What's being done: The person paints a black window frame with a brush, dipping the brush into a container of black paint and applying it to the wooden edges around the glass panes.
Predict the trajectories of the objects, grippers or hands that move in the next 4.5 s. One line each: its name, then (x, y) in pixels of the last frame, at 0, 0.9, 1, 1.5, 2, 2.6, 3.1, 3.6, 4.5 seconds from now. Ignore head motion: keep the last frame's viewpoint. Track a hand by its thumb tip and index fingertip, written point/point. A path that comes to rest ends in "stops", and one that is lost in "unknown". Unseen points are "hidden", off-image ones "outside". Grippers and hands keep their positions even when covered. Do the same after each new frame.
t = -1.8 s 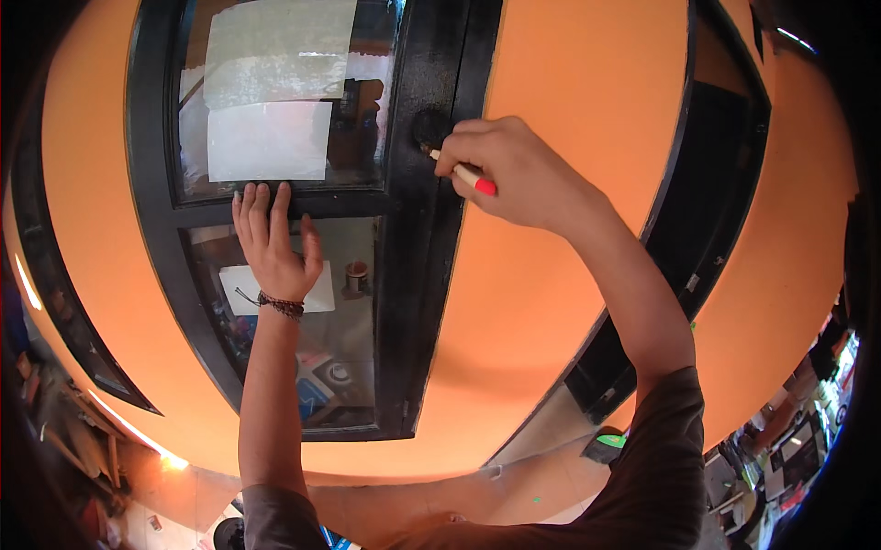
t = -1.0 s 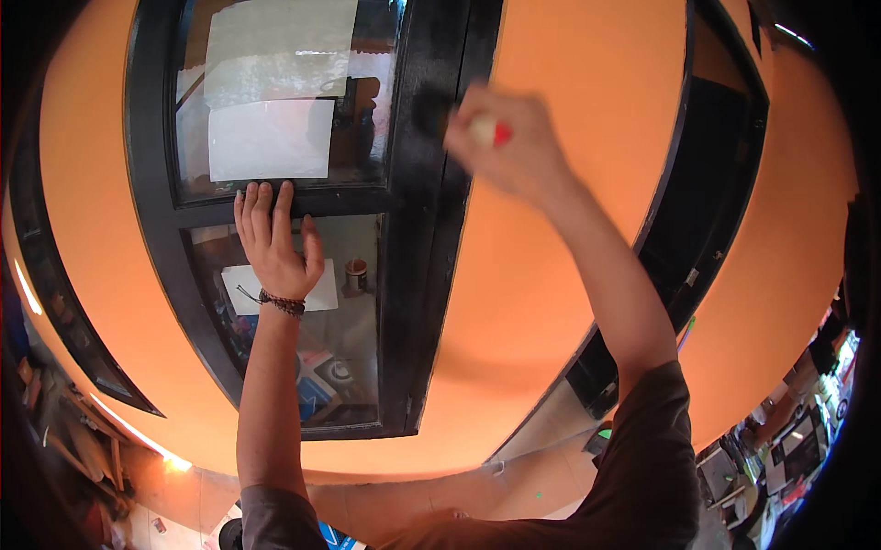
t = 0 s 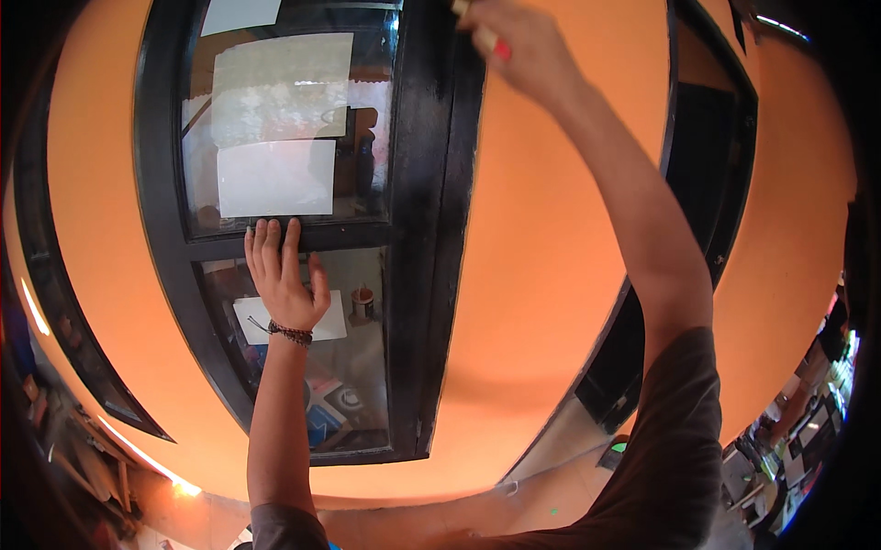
wooden paintbrush with red-tipped handle: (476, 26) (488, 8) (489, 20) (483, 55) (501, 44) (489, 51) (497, 70) (484, 166) (483, 146)
right hand: (478, 30)/(462, 20) (478, 1)/(478, 1) (482, 10)/(482, 11) (466, 48)/(469, 49) (475, 43)/(478, 46) (476, 54)/(482, 53) (488, 104)/(481, 99) (477, 170)/(476, 165) (483, 158)/(475, 160)

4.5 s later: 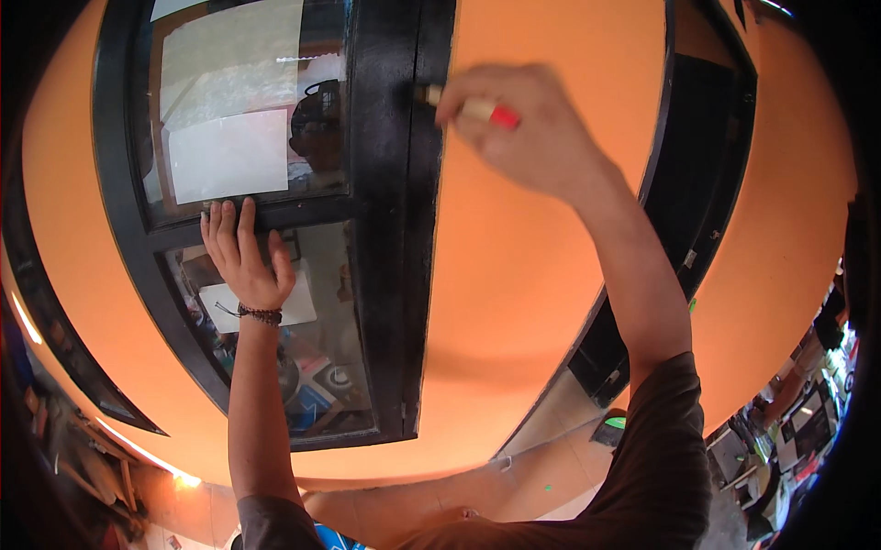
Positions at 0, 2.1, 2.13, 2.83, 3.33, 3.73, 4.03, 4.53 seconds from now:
wooden paintbrush with red-tipped handle: (457, 103) hidden hidden (454, 130) (496, 79) (499, 36) (491, 38) (467, 147)
right hand: (457, 117)/(448, 119) (458, 44)/(450, 43) (470, 28)/(461, 28) (447, 127)/(453, 124) (485, 76)/(486, 81) (477, 41)/(479, 41) (480, 39)/(482, 38) (463, 111)/(466, 112)

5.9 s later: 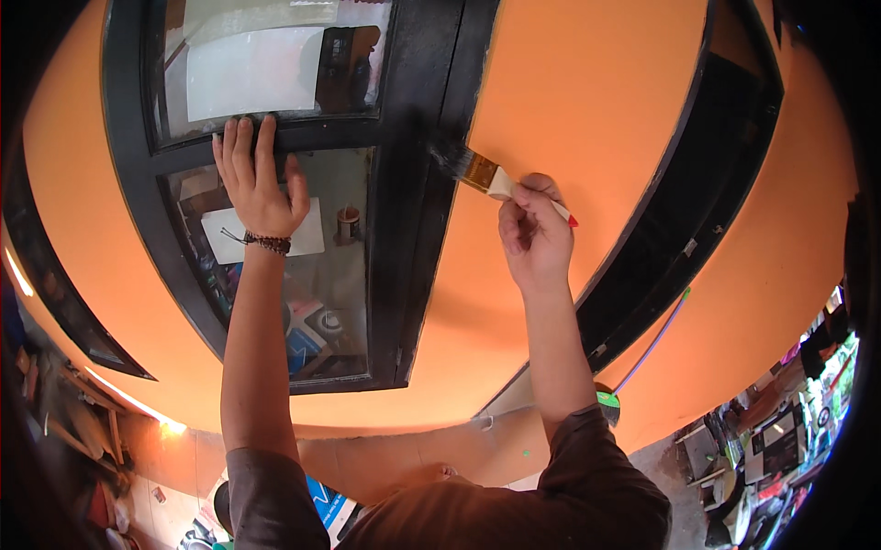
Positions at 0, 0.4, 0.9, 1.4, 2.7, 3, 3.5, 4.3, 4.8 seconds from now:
wooden paintbrush with red-tipped handle: (501, 184) (482, 226) (422, 249) hidden outside outside outside outside (466, 239)
right hand: (520, 191)/(518, 182) (507, 223)/(497, 215) (414, 248)/(424, 249) outside outside outside outside outside (475, 231)/(478, 231)

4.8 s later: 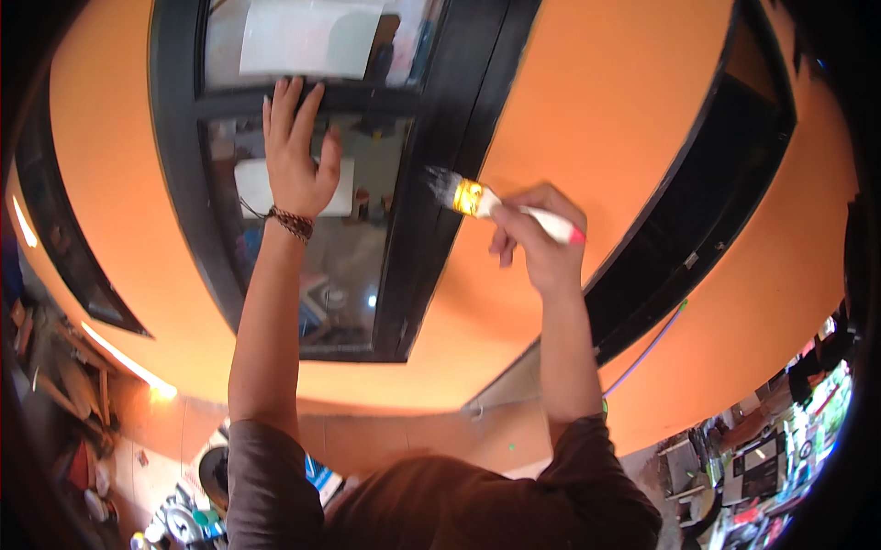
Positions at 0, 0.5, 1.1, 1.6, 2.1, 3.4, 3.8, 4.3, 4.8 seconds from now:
wooden paintbrush with red-tipped handle: (496, 208) (456, 348) (501, 389) (532, 449) (486, 474) (321, 439) (310, 438) (297, 466) (268, 471)
left hand: (331, 124)/(322, 84) (382, 366)/(372, 341) (446, 431)/(442, 402) (468, 490)/(465, 462) (402, 532)/(406, 504) (274, 507)/(291, 520) (264, 512)/(271, 512) (250, 519)/(261, 521) (282, 520)/(291, 525)
right hand: (505, 201)/(507, 202) (479, 343)/(480, 338) (522, 388)/(523, 382) (545, 451)/(550, 444) (504, 480)/(505, 466) (326, 436)/(316, 429) (311, 433)/(305, 429) (297, 462)/(294, 458) (271, 474)/(269, 469)

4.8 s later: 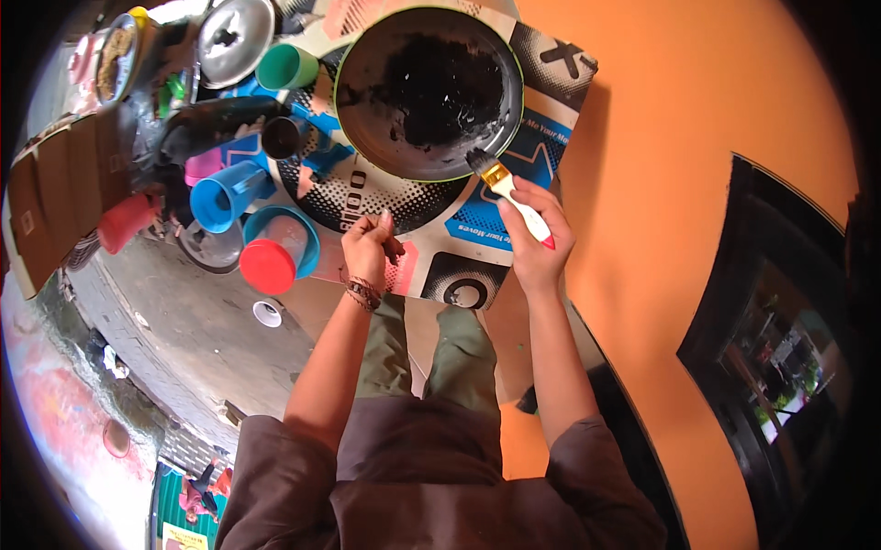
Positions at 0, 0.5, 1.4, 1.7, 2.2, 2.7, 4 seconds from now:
wooden paintbrush with red-tipped handle: (507, 190) (462, 173) (397, 135) (378, 125) (390, 129) (395, 147) (500, 129)
left hand: (387, 207)/(388, 226) (403, 212)/(371, 197) (438, 229)/(364, 185) (438, 228)/(364, 185) unknown
right hand: (505, 201)/(513, 192) (462, 163)/(469, 162) (385, 128)/(393, 127) (373, 125)/(383, 126) (375, 128)/(387, 127) (387, 144)/(397, 142) (495, 126)/(503, 125)

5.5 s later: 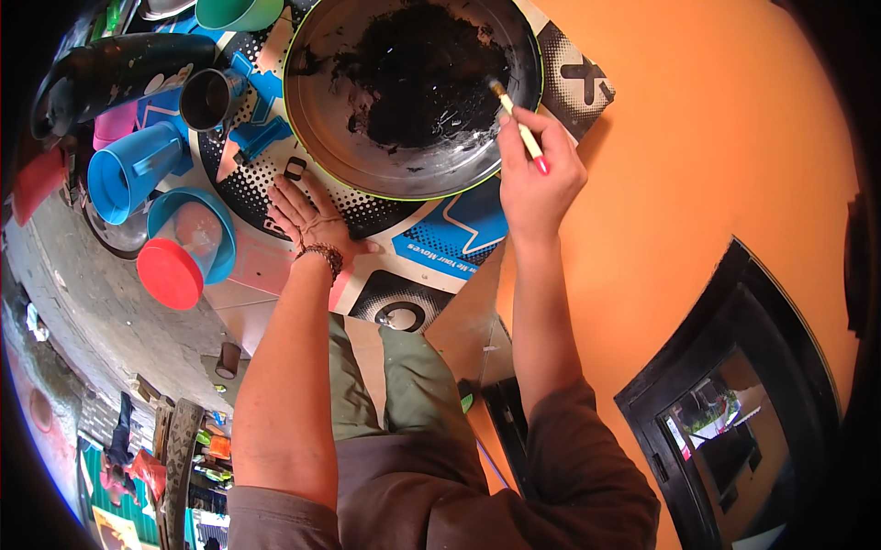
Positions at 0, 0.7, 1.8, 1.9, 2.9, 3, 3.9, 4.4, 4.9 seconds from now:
wooden paintbrush with red-tipped handle: (512, 114) (493, 131) (487, 149) (489, 144) (488, 174) (501, 178) (565, 509) (561, 536) outside
right hand: (501, 123)/(510, 118) (487, 145)/(493, 132) (479, 155)/(485, 144) (480, 151)/(487, 140) (491, 181)/(495, 173) (531, 190)/(525, 179) (568, 511)/(573, 508) (554, 540)/(560, 538) outside

